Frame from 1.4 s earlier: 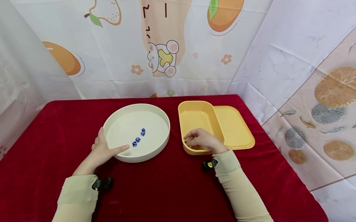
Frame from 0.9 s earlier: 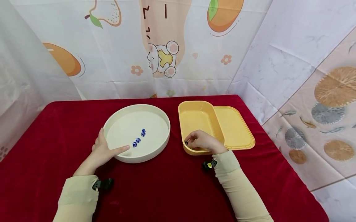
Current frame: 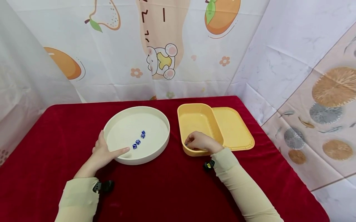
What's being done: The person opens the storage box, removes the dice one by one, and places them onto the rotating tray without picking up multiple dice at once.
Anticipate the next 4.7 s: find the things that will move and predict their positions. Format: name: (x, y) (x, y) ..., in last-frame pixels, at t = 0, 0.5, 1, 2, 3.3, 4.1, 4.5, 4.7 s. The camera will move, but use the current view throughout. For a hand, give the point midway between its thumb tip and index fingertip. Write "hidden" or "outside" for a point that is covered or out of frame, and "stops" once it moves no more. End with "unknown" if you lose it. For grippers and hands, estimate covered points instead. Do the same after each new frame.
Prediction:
blue die with white pips: hidden hidden (185, 137) (167, 127) (147, 123) (146, 124) (146, 126) (146, 127)
right hand: (185, 148) (184, 146) (183, 140) (164, 129) (143, 123) (142, 125) (142, 127) (142, 128)

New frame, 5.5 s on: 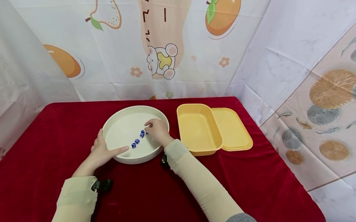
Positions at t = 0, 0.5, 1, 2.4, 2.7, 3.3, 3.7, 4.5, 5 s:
right hand: (142, 128) (141, 127) (149, 126) (180, 132) (183, 135) (185, 140) (184, 142) (185, 146) (185, 148)

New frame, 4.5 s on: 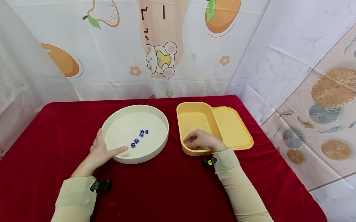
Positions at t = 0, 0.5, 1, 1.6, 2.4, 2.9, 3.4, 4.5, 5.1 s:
blue die with white pips: hidden hidden hidden hidden hidden (185, 135) (186, 131) (168, 134) (145, 136)
right hand: (185, 146) (185, 148) (186, 149) (186, 148) (184, 145) (183, 138) (182, 132) (166, 135) (143, 138)

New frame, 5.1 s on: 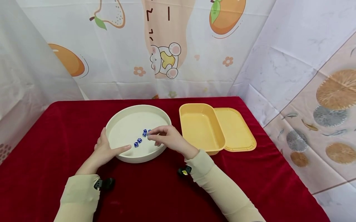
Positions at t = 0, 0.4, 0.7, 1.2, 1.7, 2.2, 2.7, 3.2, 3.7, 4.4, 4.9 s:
blue die with white pips: (149, 135) (145, 133) (144, 135) hidden hidden hidden (148, 144) stops
right hand: (146, 137) (142, 135) (141, 137) (142, 144) (143, 146) (143, 143) (145, 139) (162, 130) (183, 128) (194, 126) (196, 127)

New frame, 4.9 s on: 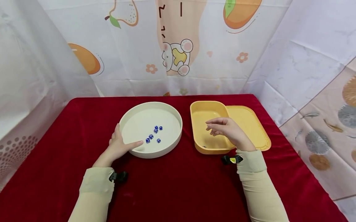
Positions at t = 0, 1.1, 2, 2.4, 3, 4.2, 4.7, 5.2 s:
blue die with white pips: (204, 147) (204, 147) (204, 147) (204, 147) hidden (200, 134) (195, 121) (185, 118)
right hand: (207, 125) (202, 138) (202, 146) (203, 148) (202, 148) (199, 136) (192, 121) (183, 119)

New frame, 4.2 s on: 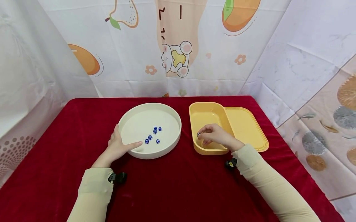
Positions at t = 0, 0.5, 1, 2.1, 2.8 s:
blue die with white pips: (199, 134) (194, 121) (184, 119) (168, 128) (168, 129)
right hand: (198, 136) (191, 122) (182, 120) (165, 130) (165, 131)

